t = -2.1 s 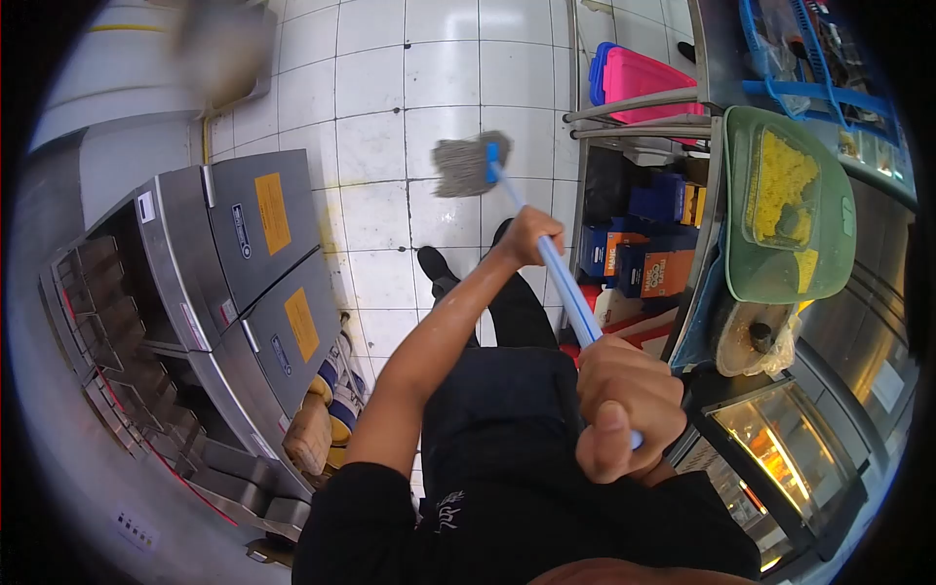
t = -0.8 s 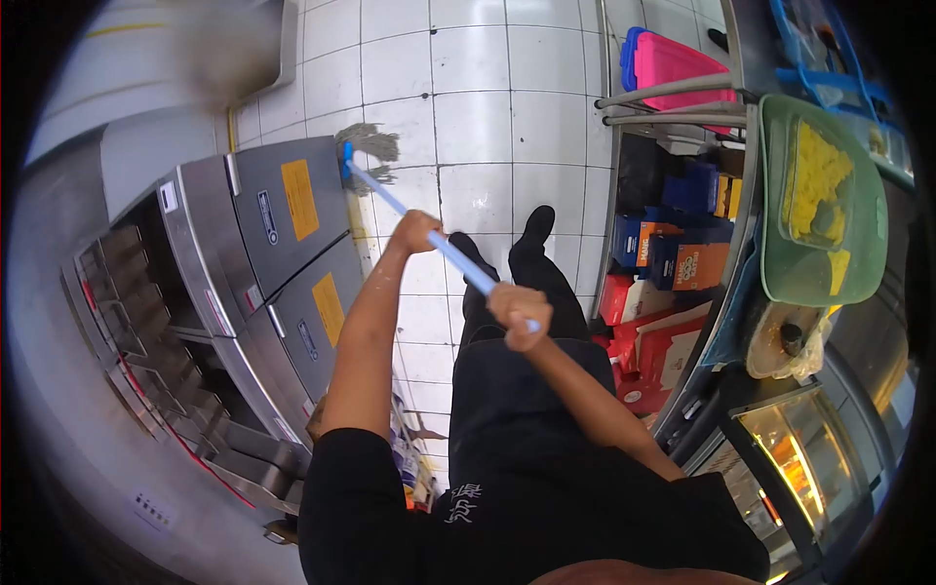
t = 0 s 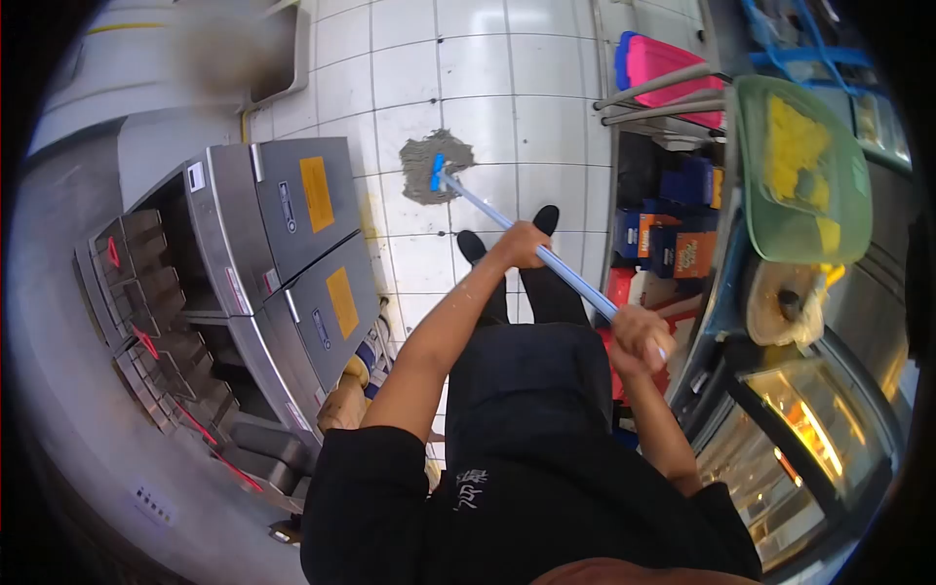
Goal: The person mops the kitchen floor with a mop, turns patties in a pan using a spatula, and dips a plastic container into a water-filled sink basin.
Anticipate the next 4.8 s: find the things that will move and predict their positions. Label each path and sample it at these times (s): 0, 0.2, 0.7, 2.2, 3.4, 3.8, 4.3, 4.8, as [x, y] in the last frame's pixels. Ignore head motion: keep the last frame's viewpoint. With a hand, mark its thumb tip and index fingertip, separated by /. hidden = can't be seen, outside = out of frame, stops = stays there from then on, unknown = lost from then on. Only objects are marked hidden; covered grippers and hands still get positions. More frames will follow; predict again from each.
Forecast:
string mop with light blue handle: [494, 215] [492, 243] [489, 222] [542, 200] [577, 130] [554, 138] [421, 205] [417, 236]
left hand: [548, 255]/[542, 252] [553, 263]/[548, 262] [546, 251]/[536, 250] [618, 253]/[614, 245] [624, 174]/[609, 178] [625, 182]/[615, 181] [506, 225]/[497, 221] [451, 259]/[444, 260]
right hand: [650, 341]/[639, 352] [710, 429]/[689, 422] [602, 404]/[604, 394] [755, 329]/[739, 349] [672, 191]/[669, 223] [611, 225]/[629, 237] [600, 250]/[603, 266] [528, 305]/[525, 321]

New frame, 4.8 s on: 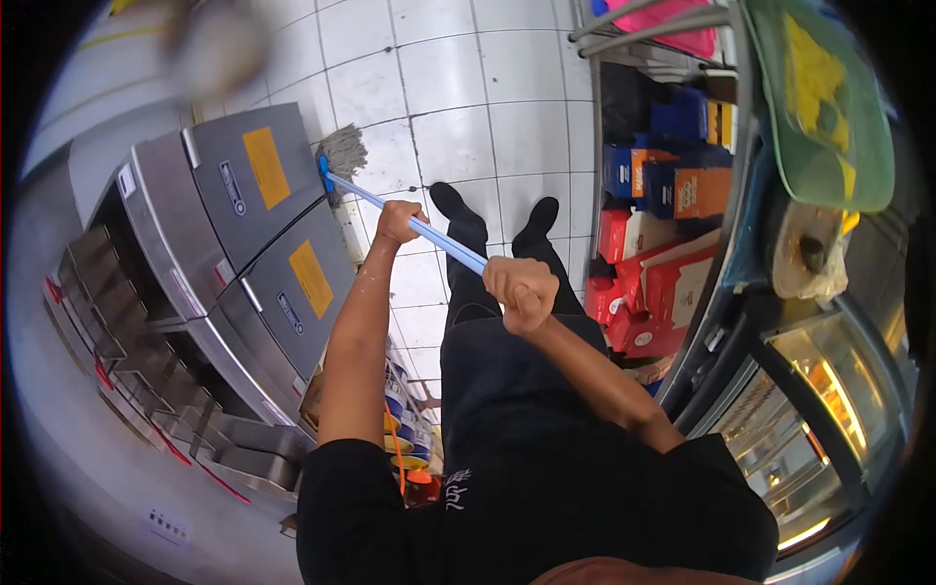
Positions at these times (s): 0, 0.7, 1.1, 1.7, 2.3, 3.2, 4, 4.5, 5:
string mop with light blue handle: [373, 200] [627, 228] [456, 265] [388, 293] [628, 335] [406, 368] [599, 416] [569, 405] [407, 388]
left hand: [426, 220]/[418, 223] [672, 253]/[662, 248] [552, 286]/[546, 279] [441, 287]/[435, 288] [638, 319]/[627, 319] [466, 359]/[461, 356] [612, 381]/[602, 382] [618, 397]/[613, 392] [454, 381]/[450, 380]
right hand: [523, 289]/[520, 306] [732, 445]/[717, 420] [651, 475]/[646, 460] [518, 401]/[516, 402] [615, 487]/[622, 485] [523, 483]/[525, 474] [617, 525]/[620, 522] [622, 540]/[628, 526] [507, 480]/[508, 473]

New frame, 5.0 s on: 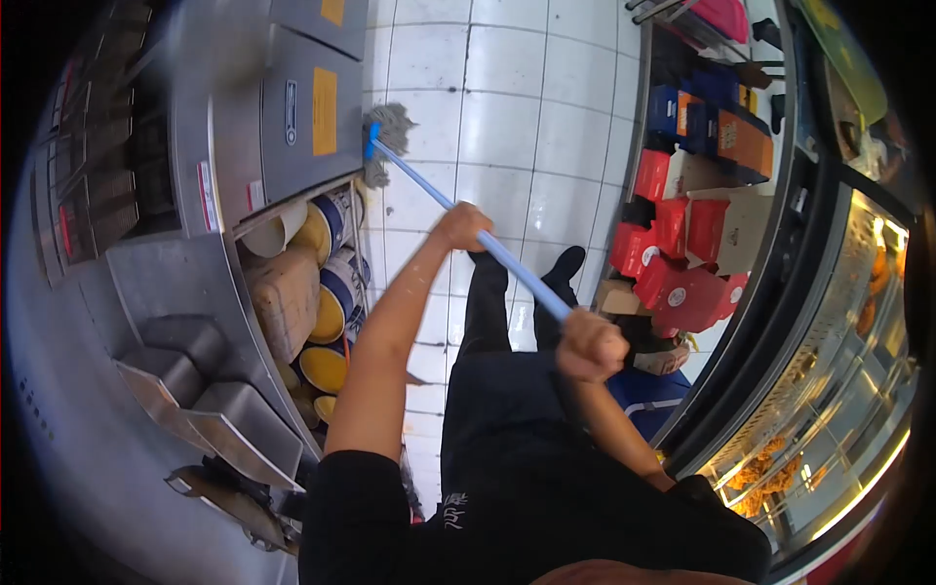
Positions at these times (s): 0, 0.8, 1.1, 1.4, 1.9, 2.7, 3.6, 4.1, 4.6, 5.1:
string mop with light blue handle: [434, 193] [717, 309] [705, 311] [608, 305] [424, 301] [460, 264] [470, 266] [409, 145] [481, 263] [445, 213]
left hand: [487, 242]/[482, 238] [699, 317]/[689, 315] [700, 321]/[690, 318] [668, 342]/[662, 334] [478, 310]/[469, 308] [483, 317]/[486, 311] [505, 336]/[496, 340] [406, 173]/[413, 157] [517, 366]/[514, 361] [445, 249]/[445, 245]
right hand: [610, 350]/[595, 355] [778, 449]/[765, 451] [751, 455]/[740, 446] [754, 474]/[745, 468] [554, 446]/[548, 440] [526, 391]/[526, 404] [530, 425]/[525, 435] [414, 219]/[411, 232] [541, 422]/[536, 433] [475, 324]/[469, 328]

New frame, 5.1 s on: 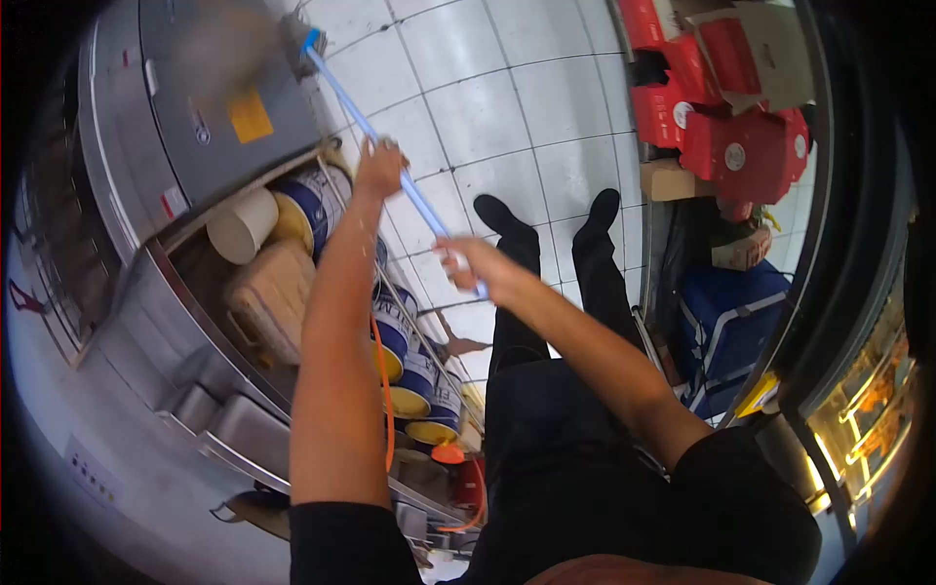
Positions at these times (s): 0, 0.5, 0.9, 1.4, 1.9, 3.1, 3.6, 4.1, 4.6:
string mop with light blue handle: [363, 124] [503, 227] [415, 177] [693, 326] [707, 335] outside [768, 429] [653, 217] [396, 282]
left hand: [400, 171]/[401, 168] [570, 313]/[568, 310] [452, 224]/[445, 224] [700, 378]/[694, 374] [706, 362]/[703, 357] [808, 483]/[774, 490] [761, 324]/[738, 335] [736, 259]/[722, 248] [493, 266]/[488, 263]
right hand: [440, 243]/[439, 252] [634, 387]/[629, 398] [505, 316]/[504, 321] [739, 488]/[735, 481] [753, 460]/[742, 440] unknown

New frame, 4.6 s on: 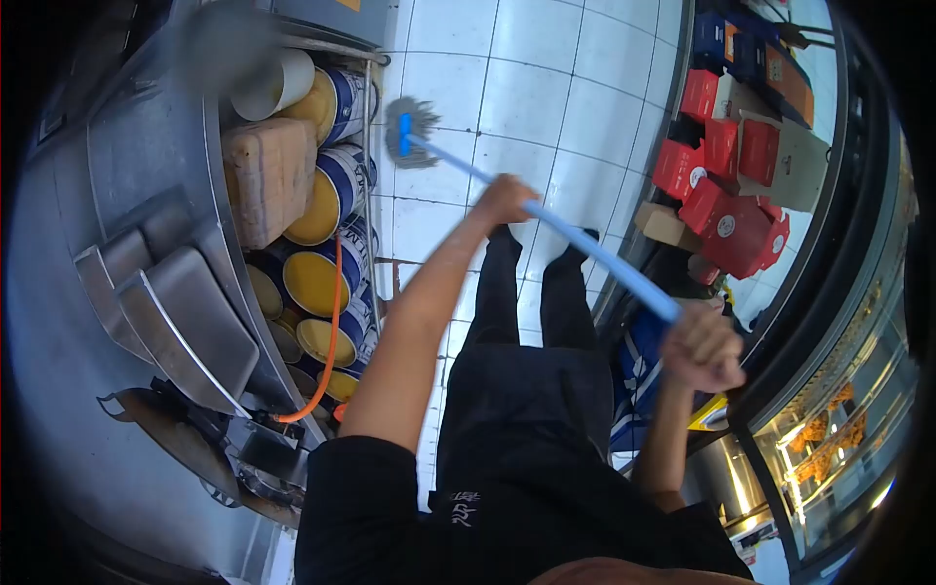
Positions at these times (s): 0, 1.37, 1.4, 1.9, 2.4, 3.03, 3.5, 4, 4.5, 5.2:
string mop with light blue handle: [474, 173] [591, 307] [574, 306] [444, 333] [621, 366] [529, 361] [473, 363] [612, 361] [531, 359] [602, 418]
left hand: [534, 213]/[529, 208] [637, 329]/[638, 324] [624, 327]/[625, 322] [471, 311]/[461, 314] [618, 345]/[608, 346] [574, 357]/[570, 355] [485, 328]/[474, 334] [610, 335]/[598, 334] [566, 348]/[560, 346] [594, 384]/[582, 383]
right hand: [733, 361]/[712, 368] [725, 514]/[714, 506] [716, 515]/[705, 506] [541, 497]/[543, 491] [535, 510]/[542, 509] [622, 558]/[622, 539] [540, 516]/[544, 513] [503, 469]/[517, 469] [625, 547]/[629, 529] [597, 556]/[602, 556]

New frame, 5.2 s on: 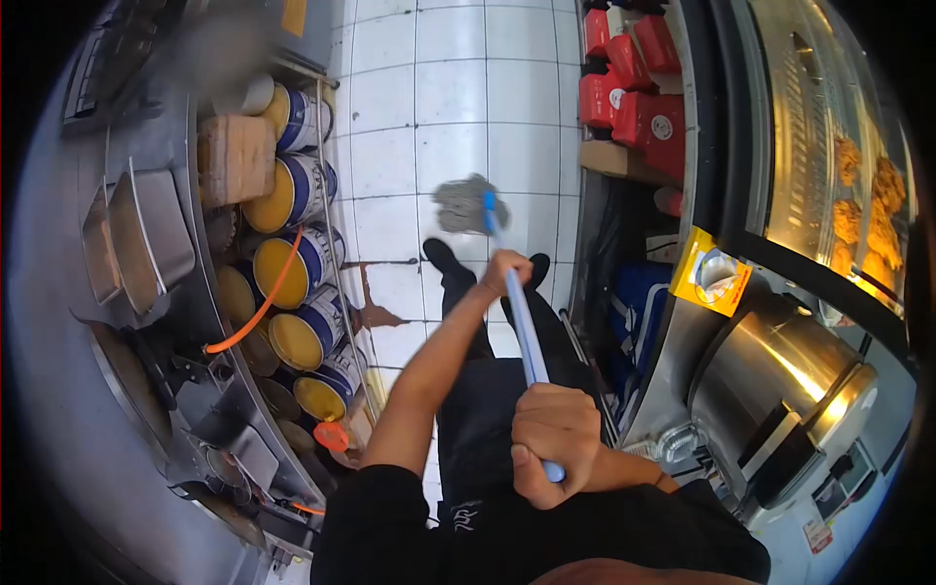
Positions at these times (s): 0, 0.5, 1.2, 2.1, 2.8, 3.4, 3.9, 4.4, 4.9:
string mop with light blue handle: [500, 243] [538, 279] [334, 330] [509, 359] [369, 353] [530, 421] [466, 420] [364, 424] [456, 455]
left hand: [529, 274]/[515, 277] [599, 300]/[592, 300] [389, 329]/[383, 333] [563, 365]/[554, 364] [411, 348]/[405, 350] [559, 402]/[552, 402] [530, 419]/[529, 415] [409, 410]/[406, 410] [506, 438]/[498, 436]
right hand: [517, 448]/[529, 448] [638, 483]/[640, 467] [396, 459]/[408, 460] [475, 513]/[497, 509] [448, 470]/[457, 472] [517, 552]/[525, 553] [529, 573]/[542, 564] [426, 529]/[434, 528] [431, 562]/[441, 564]

